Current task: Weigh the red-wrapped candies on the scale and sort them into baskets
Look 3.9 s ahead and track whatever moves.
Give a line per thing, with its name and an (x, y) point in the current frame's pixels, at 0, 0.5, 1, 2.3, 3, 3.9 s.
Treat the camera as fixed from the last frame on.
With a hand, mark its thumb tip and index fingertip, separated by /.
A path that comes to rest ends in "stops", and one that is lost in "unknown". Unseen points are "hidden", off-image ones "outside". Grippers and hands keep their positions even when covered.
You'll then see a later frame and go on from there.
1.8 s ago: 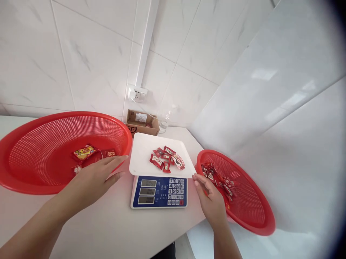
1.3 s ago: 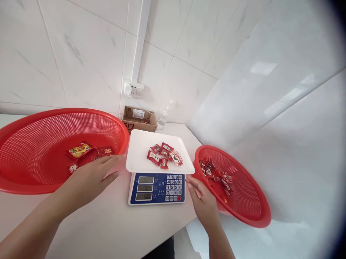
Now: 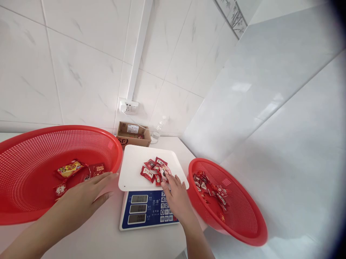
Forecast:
right hand: (163, 181)/(164, 172) (160, 183)/(162, 172) (162, 180)/(163, 172) (157, 177)/(160, 169) (155, 177)/(158, 166) (175, 178)/(173, 171)

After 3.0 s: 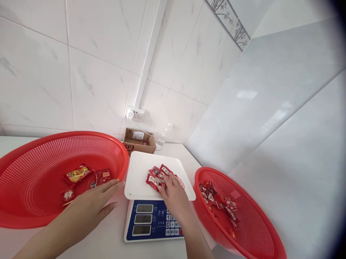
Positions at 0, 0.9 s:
right hand: (161, 185)/(163, 174) (182, 188)/(179, 180)

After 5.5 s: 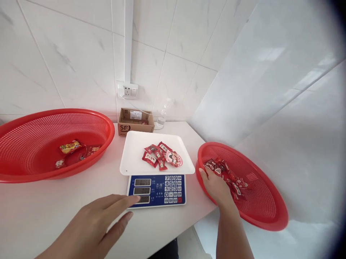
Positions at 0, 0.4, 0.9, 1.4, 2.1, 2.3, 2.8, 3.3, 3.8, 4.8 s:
red patterned candy packet: (151, 149) (151, 149) (151, 149) (151, 149) (151, 149) (151, 149) (151, 149) (151, 149) (151, 149) (159, 152)
left hand: (127, 212)/(137, 198) (118, 201)/(125, 189) (116, 208)/(123, 197) (115, 211)/(126, 199) (112, 205)/(122, 191) (111, 206)/(122, 193) (107, 203)/(116, 188) (118, 198)/(126, 185) (141, 184)/(146, 172) (160, 152)/(159, 153)

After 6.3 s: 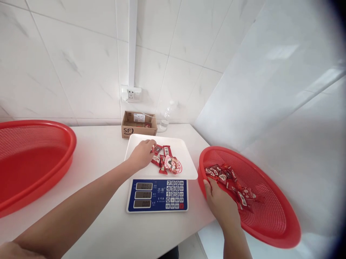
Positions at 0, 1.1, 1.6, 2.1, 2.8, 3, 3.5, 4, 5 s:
round pink cartoon candy packet: (173, 165) (173, 165) (173, 165) (173, 165) (173, 165) (173, 165) (173, 165) (167, 161) (172, 157)
red candy with wide white label: (156, 160) (156, 160) (156, 160) (156, 160) (153, 161) (131, 152) (97, 176) (78, 180) (78, 180)
red patterned candy packet: hidden (89, 173) (104, 172) hidden hidden hidden (99, 175) (105, 178) (97, 175)
left hand: (159, 153)/(157, 148) (92, 170)/(94, 175) (105, 170)/(106, 176) (125, 161)/(138, 160) (149, 163)/(148, 160) (127, 154)/(125, 155) (112, 169)/(112, 164) (119, 172)/(122, 167) (112, 170)/(116, 165)
right hand: (206, 181)/(206, 181) (203, 182)/(203, 175) unknown

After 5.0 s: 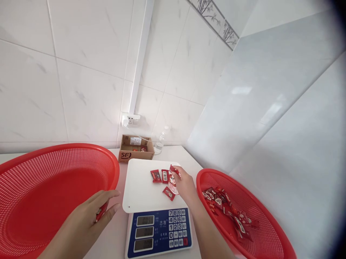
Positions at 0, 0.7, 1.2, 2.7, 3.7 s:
round pink cartoon candy packet: (173, 183) (156, 171) (63, 193) stops
red candy with narrow white label: (165, 176) (165, 176) (161, 172) hidden (97, 191)
red candy with dark label: (156, 176) (156, 176) (154, 174) (168, 187) (87, 188)
red patterned candy packet: (102, 211) hidden hidden hidden (18, 247)
small red candy: (169, 193) (169, 193) (169, 193) (166, 188) (115, 215)
small red candy with gold label: (174, 170) (161, 160) (80, 195) stops
left hand: (116, 202)/(117, 196) (122, 217)/(127, 207) (125, 224)/(132, 213) (123, 228)/(134, 214) (116, 213)/(125, 193)
right hand: (175, 172)/(171, 167) (156, 159)/(155, 156) (153, 173)/(157, 167) (170, 190)/(165, 190) (119, 197)/(115, 189)

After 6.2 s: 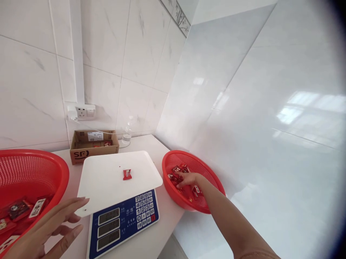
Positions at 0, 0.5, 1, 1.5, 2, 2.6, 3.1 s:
dark red rectangular candy packet: hidden hidden (173, 154) (135, 161) (107, 192) stops
red and yellow candy: hidden hidden (174, 165) (132, 179) (132, 181) (136, 179) (130, 180)
right hand: (178, 182)/(176, 173) (177, 176)/(177, 174) (170, 157)/(170, 156) (136, 162)/(135, 161) (129, 172)/(125, 170) (138, 172)/(135, 167) (124, 185)/(120, 178)

